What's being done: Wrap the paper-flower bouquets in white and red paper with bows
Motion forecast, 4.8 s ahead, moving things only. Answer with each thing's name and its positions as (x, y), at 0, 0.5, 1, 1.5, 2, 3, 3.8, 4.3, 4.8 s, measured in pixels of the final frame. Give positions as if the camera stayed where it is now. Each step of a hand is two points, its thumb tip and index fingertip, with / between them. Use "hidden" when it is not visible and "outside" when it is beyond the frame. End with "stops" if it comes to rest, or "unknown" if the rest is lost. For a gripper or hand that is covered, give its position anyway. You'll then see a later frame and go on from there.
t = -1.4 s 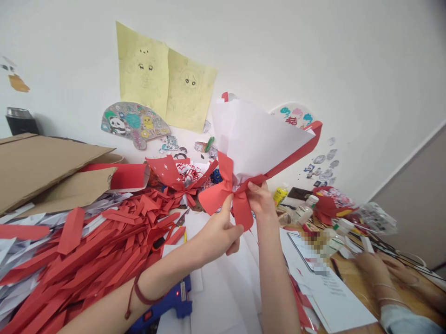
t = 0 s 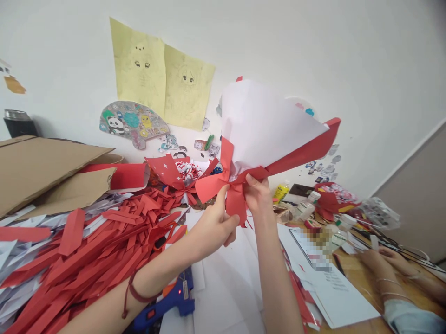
red and white wrapped paper-flower bouquet: (256, 148) (260, 146) (260, 148) (258, 149) (231, 153) (216, 158) (217, 166) (211, 166) (203, 165)
left hand: (240, 216)/(224, 187) (239, 216)/(227, 186) (231, 206)/(227, 184) unknown
right hand: (247, 174)/(255, 170) (248, 174)/(257, 167) (245, 173)/(254, 164) (242, 172)/(251, 164) (205, 181)/(234, 160) (227, 186)/(221, 180) (216, 183)/(216, 172) (214, 181)/(223, 168) (214, 184)/(218, 172)

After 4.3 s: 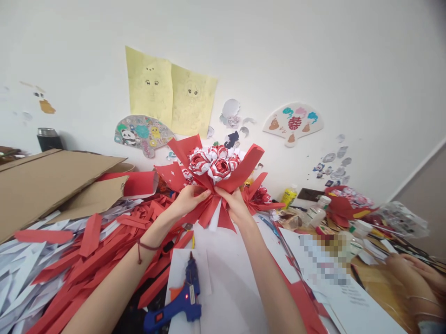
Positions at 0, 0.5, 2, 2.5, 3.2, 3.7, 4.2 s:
red and white wrapped paper-flower bouquet: (215, 173) (207, 172) (206, 167) (203, 164) (202, 164) (211, 168) (216, 170)
left hand: (213, 191)/(212, 193) (214, 191)/(212, 191) (210, 185)/(205, 186) (209, 183)/(202, 184) (208, 183)/(202, 185) (213, 188)/(206, 189) (216, 190)/(209, 190)
right hand: (217, 187)/(226, 174) (217, 191)/(221, 178) (215, 192)/(214, 187) (219, 190)/(217, 190) (227, 188)/(217, 185) (222, 188)/(222, 190) (222, 194)/(227, 180)

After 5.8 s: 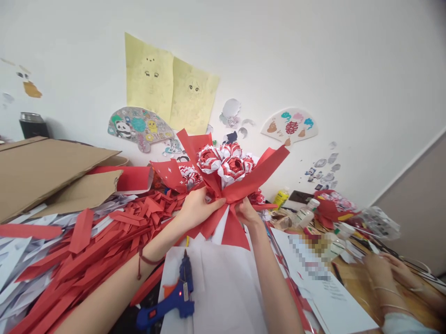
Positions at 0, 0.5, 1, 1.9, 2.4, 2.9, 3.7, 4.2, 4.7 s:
red and white wrapped paper-flower bouquet: (227, 178) (227, 177) (233, 176) (245, 174) (244, 177) (231, 180) (224, 184) (224, 184) (230, 181)
blue hot glue gun: (179, 296) (179, 296) (179, 296) (185, 290) (164, 308) (195, 270) (191, 260) (193, 266) (191, 277)
left hand: (225, 198)/(217, 198) (221, 196)/(209, 195) (175, 276)/(168, 271) (177, 303)/(172, 282) (142, 330)/(156, 291) (179, 293)/(167, 331) (173, 279)/(168, 315) (176, 286)/(165, 320) (176, 290)/(184, 271)
right hand: (239, 205)/(230, 190) (242, 194)/(222, 186) unknown

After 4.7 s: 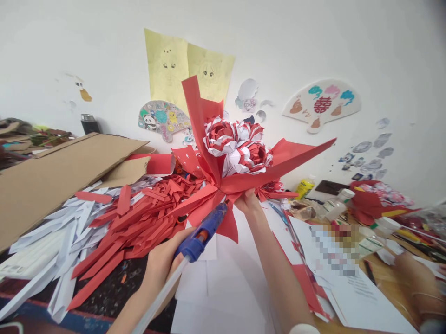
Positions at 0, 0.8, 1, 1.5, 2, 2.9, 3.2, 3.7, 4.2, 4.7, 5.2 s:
red and white wrapped paper-flower bouquet: (239, 162) (249, 157) (245, 153) (243, 150) (239, 151) (231, 155) (229, 152) (226, 150) (226, 149) (228, 150) (247, 142)
blue hot glue gun: (199, 238) (198, 256) (200, 262) stops
left hand: (186, 244)/(195, 235) (195, 256)/(195, 239) (212, 227)/(206, 223) (224, 196)/(214, 212) (222, 191)/(213, 207) (223, 192)/(214, 203) (225, 189)/(218, 201) (225, 186)/(217, 200) (226, 185)/(219, 198) (228, 182)/(222, 193) (235, 177)/(228, 188)

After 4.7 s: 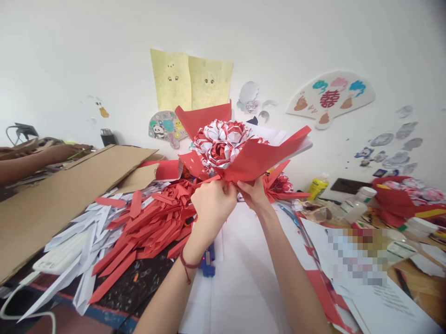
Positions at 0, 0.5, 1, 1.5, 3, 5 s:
red and white wrapped paper-flower bouquet: (227, 152) (245, 144) (241, 144) (240, 147) (243, 146) (235, 163)
left hand: (230, 184)/(224, 195) (235, 178)/(229, 190) (231, 178)/(225, 190) (232, 178)/(227, 191) (232, 176)/(227, 189) (231, 177)/(229, 180)
right hand: (236, 181)/(244, 164) (242, 175)/(255, 160) (236, 174)/(250, 164) (237, 175)/(244, 170) (238, 174)/(247, 169) unknown

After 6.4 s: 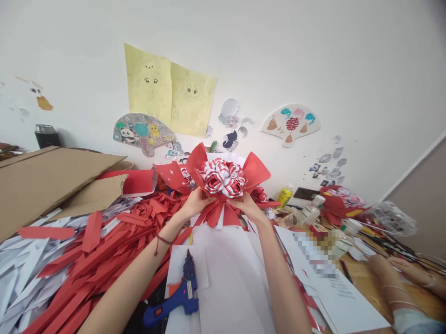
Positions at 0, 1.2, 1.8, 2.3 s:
red and white wrapped paper-flower bouquet: (223, 182) (229, 192) (227, 191) (238, 201)
left hand: (217, 198)/(214, 191) (223, 207)/(222, 201) (221, 211)/(221, 200) (221, 214)/(221, 205)

